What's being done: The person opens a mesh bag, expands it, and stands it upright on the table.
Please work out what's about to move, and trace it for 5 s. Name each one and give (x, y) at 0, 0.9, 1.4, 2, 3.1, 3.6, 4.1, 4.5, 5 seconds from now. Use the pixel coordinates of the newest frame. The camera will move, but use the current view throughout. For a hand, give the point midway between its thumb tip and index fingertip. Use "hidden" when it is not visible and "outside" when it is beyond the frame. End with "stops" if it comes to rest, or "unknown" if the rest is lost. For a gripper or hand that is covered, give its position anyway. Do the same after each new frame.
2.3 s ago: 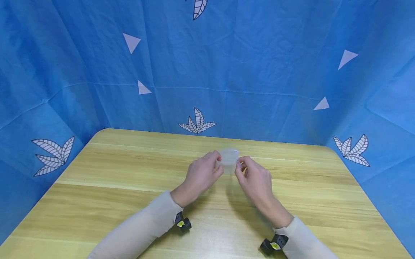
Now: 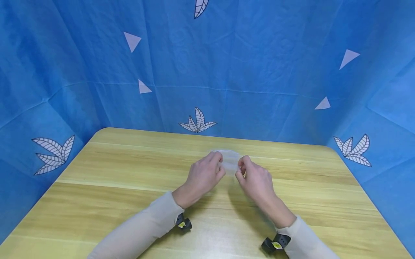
small white mesh drawstring bag: (229, 162) (230, 165) (229, 164) (230, 167) (229, 171) (229, 169) (230, 162) (233, 160) (231, 159)

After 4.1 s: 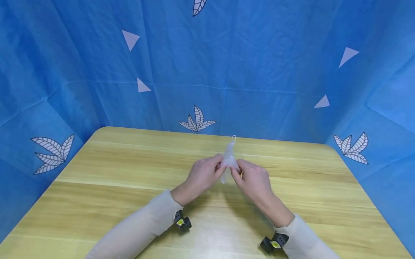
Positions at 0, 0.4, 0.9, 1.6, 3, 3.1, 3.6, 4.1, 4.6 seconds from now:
left hand: (225, 166) (226, 169) (223, 167) (222, 168) (221, 169) (222, 169) (222, 168) (222, 163) (218, 158)
right hand: (236, 170) (239, 167) (239, 170) (236, 172) (238, 164) (239, 165) (244, 160) stops

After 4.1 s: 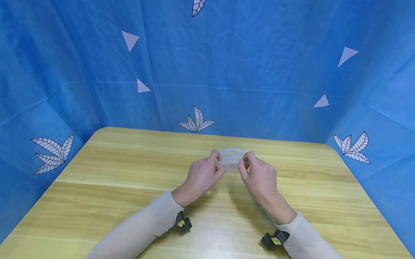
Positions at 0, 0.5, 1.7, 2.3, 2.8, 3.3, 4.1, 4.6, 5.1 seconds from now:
small white mesh drawstring bag: (231, 159) (231, 155) (231, 152) (229, 147) (234, 145) (233, 147) (232, 152) stops
left hand: (222, 163) (218, 158) (222, 158) (220, 154) (223, 153) (220, 150) (223, 152) stops
right hand: (245, 160) (246, 159) (248, 158) (240, 157) (249, 149) (246, 153) (244, 155) (244, 154) (247, 152)

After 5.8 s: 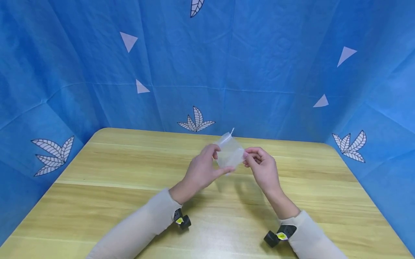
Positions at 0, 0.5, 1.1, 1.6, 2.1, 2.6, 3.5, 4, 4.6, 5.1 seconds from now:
small white mesh drawstring bag: (229, 152) (226, 159) (230, 159) (229, 162) (230, 166) (227, 164) (232, 161) (231, 154) stops
left hand: (227, 160) (229, 172) (222, 162) (226, 158) (228, 165) (222, 160) (227, 163) (221, 159) (229, 166) (221, 152)
right hand: (245, 153) (236, 157) (240, 159) (238, 160) (238, 162) (236, 163) (241, 160) (242, 155) stops

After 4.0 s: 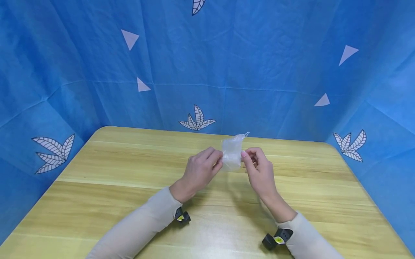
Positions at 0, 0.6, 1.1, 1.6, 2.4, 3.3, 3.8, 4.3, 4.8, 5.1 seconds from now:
small white mesh drawstring bag: (232, 153) (234, 153) (232, 151) (230, 153) (229, 156) (226, 166) (225, 168) (226, 167) (226, 170) (227, 170)
left hand: (222, 158) (230, 165) (222, 151) (221, 152) (221, 153) (223, 156) (226, 157) (224, 164) stops
right hand: (243, 154) (244, 152) (245, 152) (242, 154) (247, 149) (239, 157) (234, 162) (234, 166) (236, 166) (236, 163)

